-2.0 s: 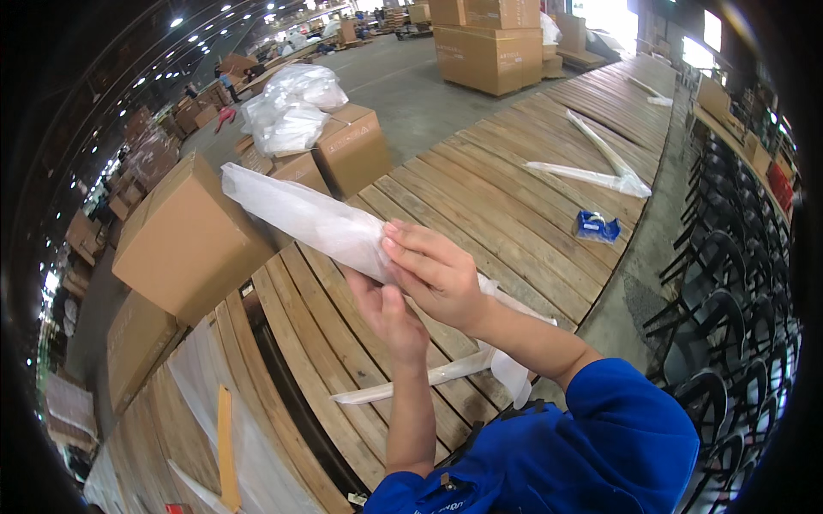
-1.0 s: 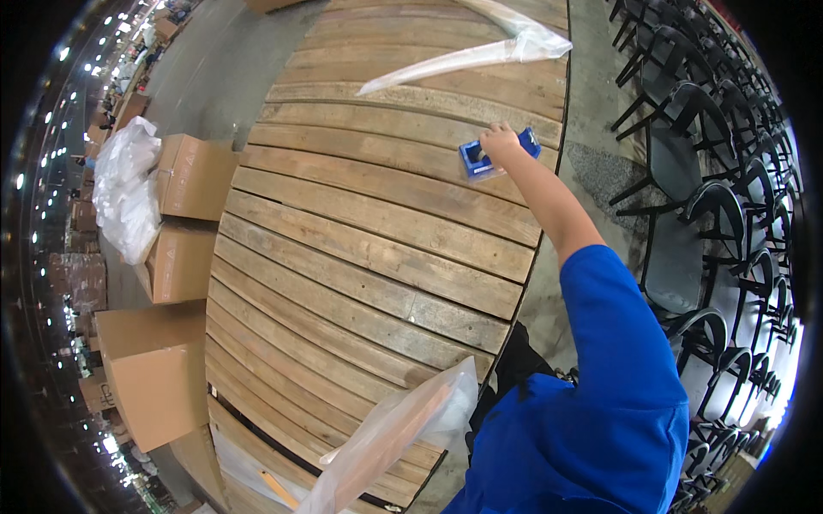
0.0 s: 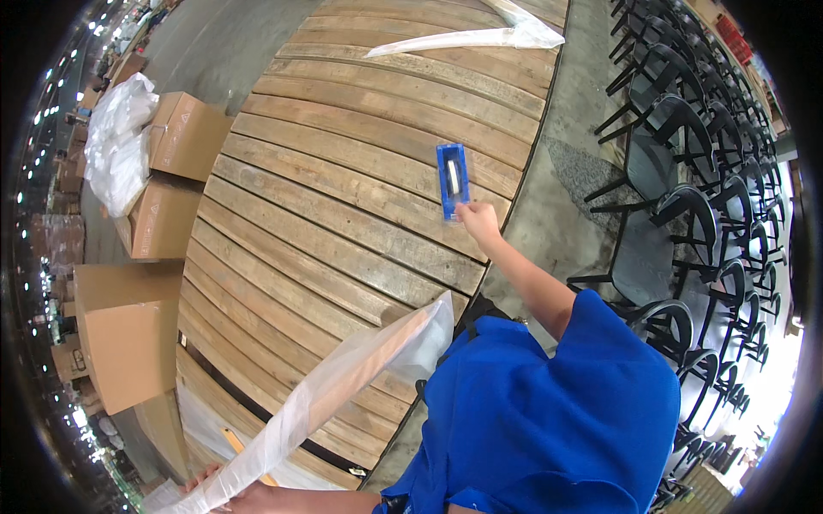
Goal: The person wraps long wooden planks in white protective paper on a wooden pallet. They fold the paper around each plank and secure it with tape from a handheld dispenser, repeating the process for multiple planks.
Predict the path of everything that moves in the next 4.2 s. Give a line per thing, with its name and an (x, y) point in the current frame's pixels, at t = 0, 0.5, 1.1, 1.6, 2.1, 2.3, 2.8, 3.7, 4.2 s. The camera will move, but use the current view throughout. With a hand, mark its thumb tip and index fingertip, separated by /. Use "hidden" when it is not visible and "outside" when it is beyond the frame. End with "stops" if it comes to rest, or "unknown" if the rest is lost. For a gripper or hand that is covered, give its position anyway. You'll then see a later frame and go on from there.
fully wrapped V-shaped wooden piece: (341, 379) (300, 409) (258, 485) (258, 495) (224, 507) (222, 502) (269, 451) (333, 251) (373, 284)
left hand: (201, 473)/(210, 477) (215, 495)/(194, 470) (241, 506)/(213, 482) outside/(223, 491) (240, 501)/(215, 485) (240, 497)/(213, 482) (221, 486)/(190, 458) (375, 307)/(373, 313) (376, 322)/(373, 318)
right hand: (458, 210)/(458, 218) (467, 211)/(479, 212) (470, 214)/(479, 207) (443, 260)/(444, 262) outside outside/(249, 512) (306, 419)/(320, 401) (350, 260)/(352, 248) (361, 271)/(375, 253)

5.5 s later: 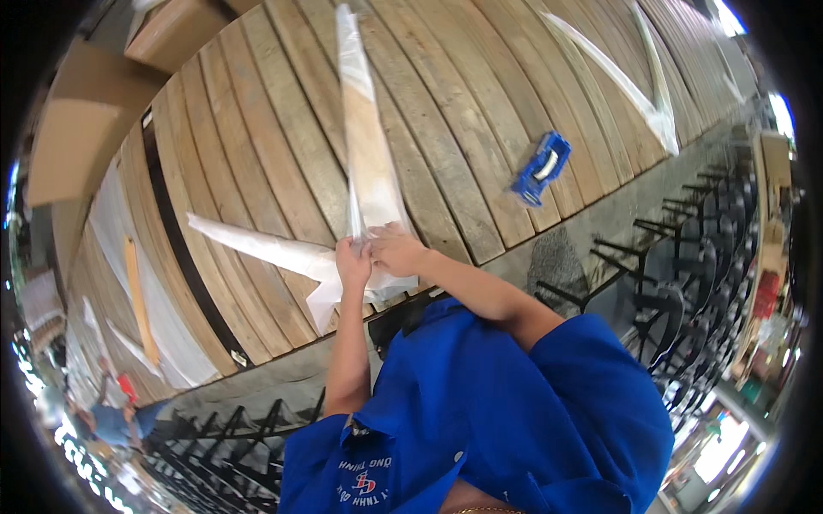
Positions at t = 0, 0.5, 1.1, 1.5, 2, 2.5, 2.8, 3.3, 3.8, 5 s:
fully wrapped V-shaped wooden piece: (375, 199) (361, 205) (370, 203) (376, 210) (397, 189) (398, 189) (399, 208) (390, 203) (472, 249) (735, 346)
left hand: (363, 249)/(352, 241) (362, 243)/(351, 242) (365, 256)/(353, 245) (376, 264)/(362, 245) (383, 269)/(372, 248) (377, 277)/(374, 254) (296, 274)/(287, 259) (288, 236)/(271, 264) (245, 249)/(217, 244) (720, 311)/(739, 250)
right hand: (380, 268)/(373, 255) (527, 183)/(527, 189) (533, 185)/(527, 192) (516, 204)/(520, 210) (361, 232)/(376, 232) (376, 242)/(398, 236) (416, 212)/(435, 212) (364, 174)/(405, 157) (466, 227)/(544, 229) (716, 364)/(723, 368)

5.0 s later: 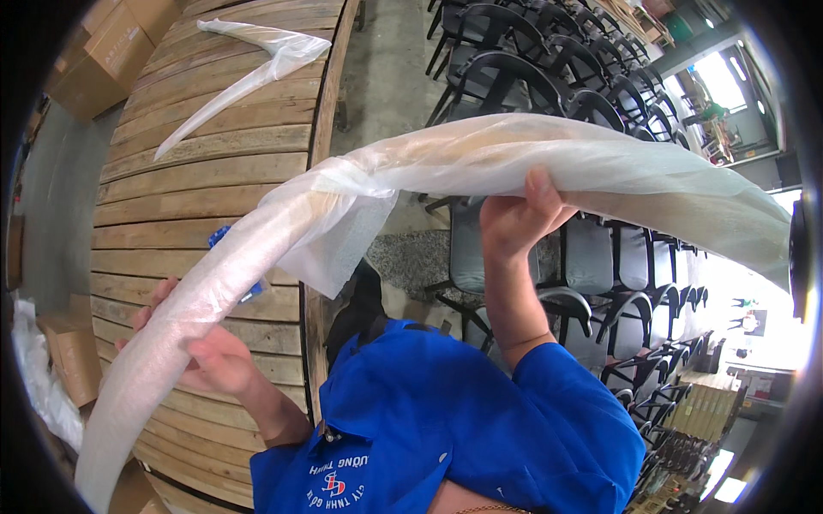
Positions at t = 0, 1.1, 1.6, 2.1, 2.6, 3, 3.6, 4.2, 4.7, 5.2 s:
fully wrapped V-shaped wooden piece: (444, 154) (286, 25) (262, 38) stops
blue tape dispenser: (234, 261) (234, 261) (234, 261) (233, 239) (228, 286) (259, 421) (278, 465) stops
left hand: (197, 347)/(118, 333) (239, 101)/(225, 121) (281, 129)/(277, 136) (384, 346)/(382, 350) (436, 357)/(433, 356) (430, 461)/(430, 456) (409, 501)/(411, 497) outside outside outside
right hand: (518, 178)/(562, 142) (269, 27)/(285, 10) (256, 81)/(252, 72) (206, 229)/(229, 223) (216, 287)/(215, 275) (254, 419)/(231, 396) (275, 459)/(243, 434) (259, 492)/(246, 482) outside outside

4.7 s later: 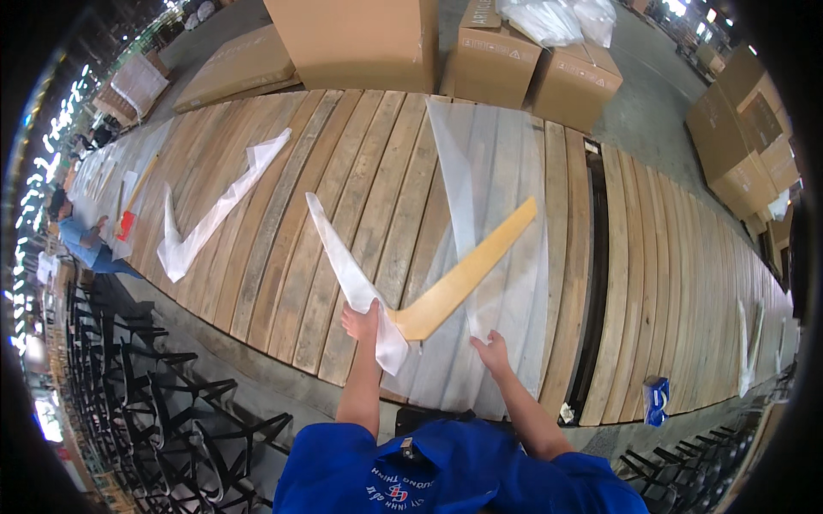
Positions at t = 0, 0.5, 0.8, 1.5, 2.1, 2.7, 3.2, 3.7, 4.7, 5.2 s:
half-wrapped V-shaped wooden piece: (444, 296) (443, 299) (449, 304) (484, 325) (526, 369) (489, 352) (415, 289) (391, 227) (387, 211) (387, 211)
white translucent wrapping sheet: (489, 251) (476, 237) (476, 237) (476, 237) (480, 261) (425, 251) (405, 223) (405, 223) (412, 257) (405, 210)
left hand: (377, 303)/(343, 303) (376, 295)/(335, 293) (370, 297)/(354, 296) (367, 343)/(359, 311) (420, 328)/(410, 325) (340, 365)/(345, 368) (262, 300)/(272, 289) (309, 273)/(302, 269) (332, 361)/(338, 364) (307, 234)/(315, 232)
right hand: (473, 337)/(490, 331) (440, 278)/(479, 284) (454, 276)/(488, 285) (518, 299)/(504, 289) (568, 361)/(540, 347) (524, 331)/(504, 322) (430, 260)/(430, 265) (387, 205)/(404, 210) (441, 364)/(446, 372) (439, 204)/(440, 211)

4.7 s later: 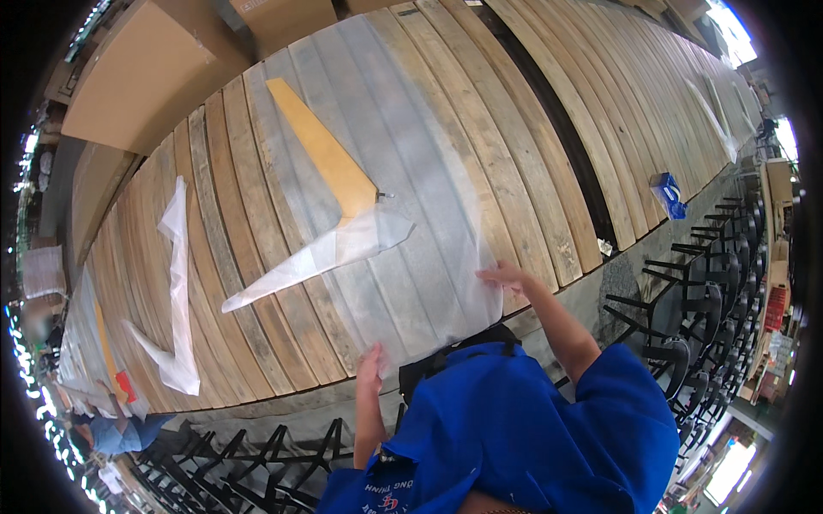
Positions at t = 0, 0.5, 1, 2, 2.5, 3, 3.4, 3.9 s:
white translucent wrapping sheet: (386, 193) (349, 152) (363, 138) (326, 151) (312, 165) (320, 173) (324, 186) (323, 188)
left hand: (376, 343)/(381, 341) (268, 243)/(274, 235) (376, 195)/(369, 176) (332, 220)/(331, 197) (339, 178)/(321, 164) (340, 178)/(318, 162) (321, 203)/(296, 191) (321, 210)/(299, 206)
right hand: (477, 276)/(483, 280) (376, 128)/(381, 135) (431, 167)/(457, 167) (375, 253)/(364, 247) (373, 267)/(371, 258) (309, 147)/(336, 123) (311, 141)/(327, 118) (364, 239)/(367, 213)

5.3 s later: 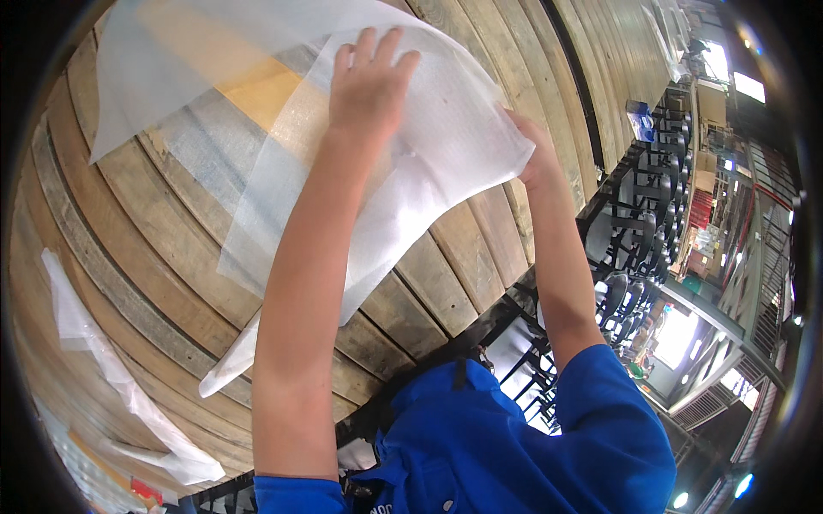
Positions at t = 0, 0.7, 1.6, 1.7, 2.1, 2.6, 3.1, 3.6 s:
half-wrapped V-shaped wooden piece: (296, 116) (296, 116) (364, 212) (362, 211) (368, 186) (430, 399) (338, 453) (299, 431)
white translucent wrapping sheet: (360, 135) (377, 129) (382, 145) (382, 139) (369, 136) (380, 119) (611, 168) (651, 399)
left hand: (396, 79)/(410, 52) (346, 109)/(322, 76) (341, 289)/(318, 245) (338, 289)/(315, 242) (331, 283)/(308, 235) (371, 377)/(343, 324) (317, 472)/(290, 451) (284, 436)/(263, 409)
right hand: (502, 111)/(486, 113) (509, 119)/(493, 114) (473, 192)/(479, 180) (473, 193)/(476, 183) (494, 166)/(490, 158) (539, 156)/(530, 142) (725, 261)/(718, 252) (634, 478)/(639, 468)

